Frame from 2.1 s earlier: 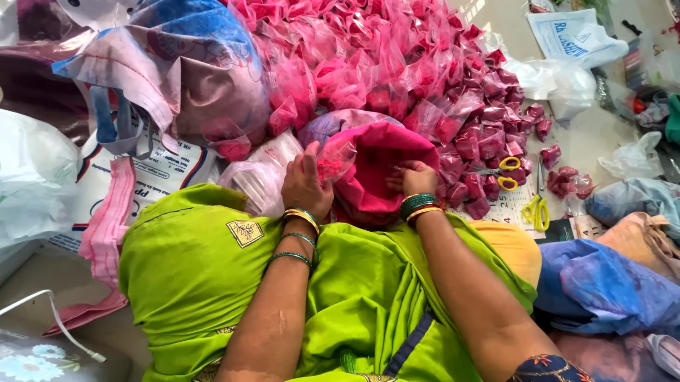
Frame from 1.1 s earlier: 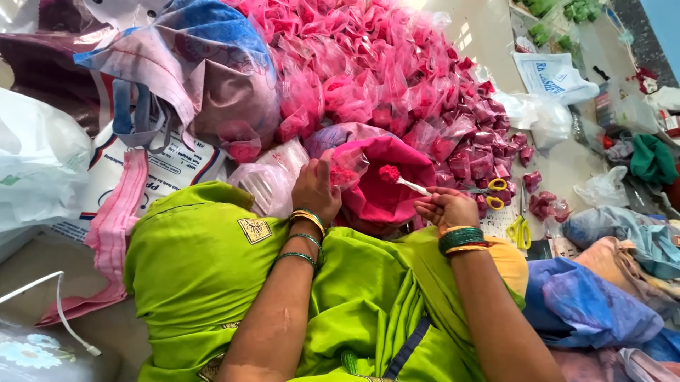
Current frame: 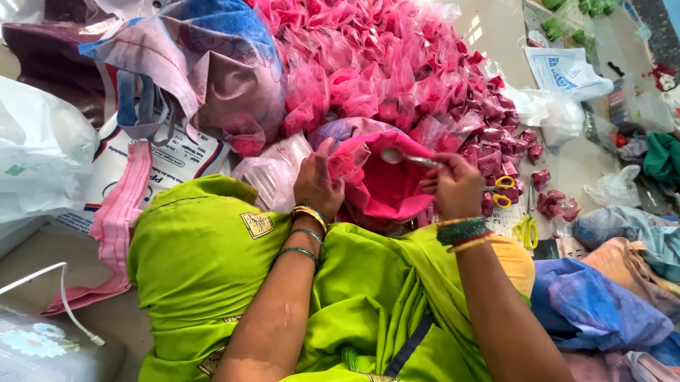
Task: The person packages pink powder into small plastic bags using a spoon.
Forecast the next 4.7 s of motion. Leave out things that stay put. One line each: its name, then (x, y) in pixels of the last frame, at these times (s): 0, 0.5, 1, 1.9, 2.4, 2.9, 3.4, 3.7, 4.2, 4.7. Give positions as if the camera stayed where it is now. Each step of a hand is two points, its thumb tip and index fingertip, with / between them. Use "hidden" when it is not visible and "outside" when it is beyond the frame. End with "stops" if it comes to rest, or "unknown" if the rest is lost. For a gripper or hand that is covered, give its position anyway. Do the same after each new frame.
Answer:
small metal spoon: (409, 159) (390, 183) (400, 177) (389, 153) (387, 170) (386, 182) (385, 191) stops
small clear plastic bag: (346, 160) (342, 164) (346, 160) (348, 159) (342, 165) (369, 165) (374, 174) (373, 168) (372, 165) (378, 165)
left hand: (336, 176)/(329, 140) (338, 176)/(330, 140) (339, 177)/(333, 139) (339, 176)/(330, 138) (348, 177)/(331, 141) (372, 196)/(358, 156) (367, 193)/(367, 167) (369, 196)/(371, 171) (353, 181)/(351, 178) (356, 182)/(352, 179)
right hand: (442, 161)/(434, 154) (402, 180)/(396, 175) (423, 186)/(417, 180) (418, 170)/(405, 153) (399, 184)/(405, 159) (393, 174)/(395, 167) (406, 171)/(401, 164) (410, 169)/(410, 162) (406, 181)/(402, 174) (410, 175)/(407, 167)

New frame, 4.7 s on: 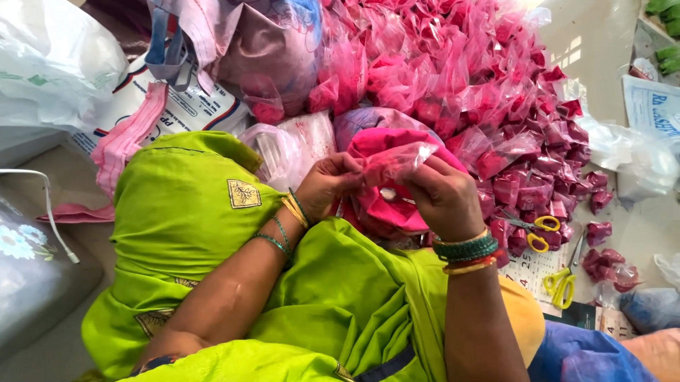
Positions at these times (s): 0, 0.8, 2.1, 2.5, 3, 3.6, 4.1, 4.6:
small clear plastic bag: (391, 164) (387, 158) (493, 161) (493, 161) (492, 181) (483, 166) stops
small clear plastic bag: hidden hidden hidden hidden hidden hidden (339, 195) (372, 158)
left hand: (360, 176)/(356, 172) (354, 176)/(349, 171) (274, 133)/(270, 128) (286, 155)/(285, 153) (272, 143)/(269, 144) (281, 154)/(273, 153) (340, 180)/(341, 183) (339, 167)/(344, 165)
right hand: (408, 182)/(404, 171) (427, 173)/(428, 165) (517, 172)/(554, 155) (522, 151)/(543, 135) (513, 169)/(511, 161) (489, 169)/(482, 161) (378, 173)/(375, 159) (406, 156)/(407, 157)

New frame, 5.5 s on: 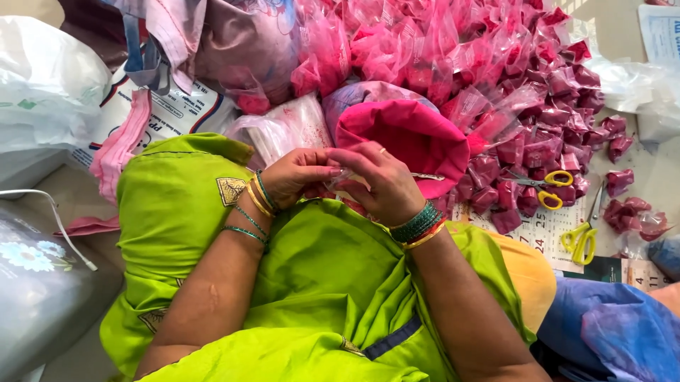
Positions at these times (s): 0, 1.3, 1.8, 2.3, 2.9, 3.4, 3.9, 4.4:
small metal spoon: (423, 176) (423, 176) (423, 176) (423, 176) (424, 186) (432, 173) (431, 179) (419, 158)
small clear plastic bag: (338, 180) (353, 189) (356, 172) (348, 169) (335, 152) (346, 164) stops
left hand: (333, 169)/(340, 169) (351, 216)/(374, 155) (349, 193)/(363, 159) (348, 194)/(358, 150) (339, 177)/(339, 132) (343, 185)/(347, 142) stops
right hand: (336, 189)/(336, 158) (361, 204)/(350, 196) (373, 196)/(355, 167) (438, 159)/(450, 155) (437, 190)/(442, 186) (452, 167)/(448, 160) (461, 183)/(448, 173) (464, 161)/(454, 155)

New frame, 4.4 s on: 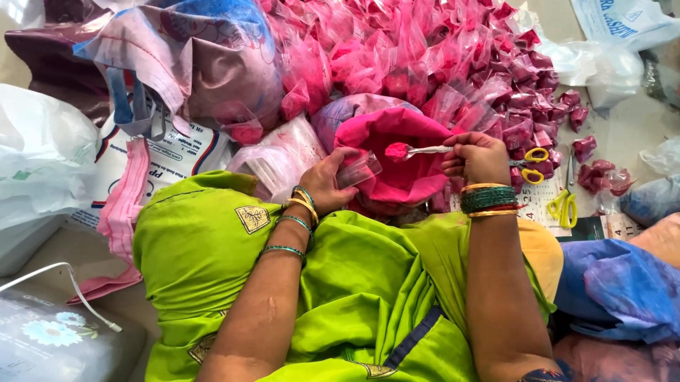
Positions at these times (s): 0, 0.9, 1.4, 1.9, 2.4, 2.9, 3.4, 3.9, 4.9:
small metal spoon: (419, 151) (361, 170) (362, 169) (430, 139) (425, 151) (424, 163) (394, 155) (377, 169) (415, 156)
small clear plastic bag: (358, 170) (348, 167) (350, 184) (344, 184) (347, 183) (347, 182) (349, 178) (349, 182) (346, 184)
left hand: (356, 191)/(355, 151) (355, 190)/(349, 148) (349, 208)/(352, 172) (345, 189)/(344, 180) (340, 188)/(344, 182) (337, 189)/(340, 187) (340, 185)/(342, 183) stops
right hand: (459, 146)/(449, 142) (386, 177)/(365, 168) (387, 176)/(366, 169) (464, 140)/(455, 131) (442, 147)/(437, 138) (450, 164)/(445, 155) (438, 157)/(432, 151) (417, 163)/(410, 161) (437, 159)/(431, 150)

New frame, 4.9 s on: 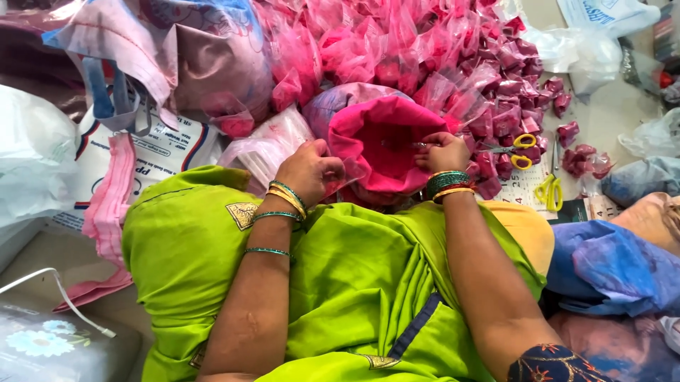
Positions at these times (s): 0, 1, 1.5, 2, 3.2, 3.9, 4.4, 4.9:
small metal spoon: (412, 145) (409, 157) (408, 147) (381, 159) (415, 142) (405, 168) (404, 153) (389, 151)
right hand: (429, 148)/(423, 139) (431, 160)/(426, 152) (440, 151)/(434, 145) (415, 151)/(408, 149) (433, 141)/(427, 137) (432, 166)/(425, 159) (435, 155)/(430, 149) (425, 145)/(418, 143)

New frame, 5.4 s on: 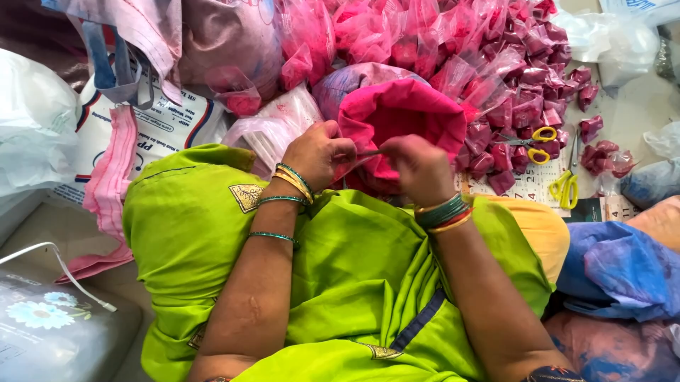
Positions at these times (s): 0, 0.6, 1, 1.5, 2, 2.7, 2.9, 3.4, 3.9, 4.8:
small metal spoon: (368, 155) (421, 141) (428, 143) (415, 150) (417, 139) (352, 156) (404, 124) hidden hidden hidden
small clear plastic bag: (351, 162) (354, 162) (354, 163) (352, 162) (350, 160) (347, 160) (348, 146) (345, 165) (355, 176) (392, 153)
left hand: (348, 161)/(352, 154) (339, 161)/(348, 159) (336, 162)/(347, 158) (337, 161)/(347, 158) (337, 159)/(347, 154) (336, 151)/(343, 146) (337, 148)/(343, 143) (338, 150)/(336, 143) (312, 171)/(338, 133) (358, 181)/(354, 141)
right hand: (398, 150)/(391, 143) (447, 137)/(441, 132) (442, 139)/(435, 135) (439, 152)/(434, 144) (452, 144)/(447, 139) (393, 170)/(371, 157) (441, 145)/(424, 132) (396, 174)/(402, 135) (387, 164)/(386, 164) (416, 151)/(411, 152)

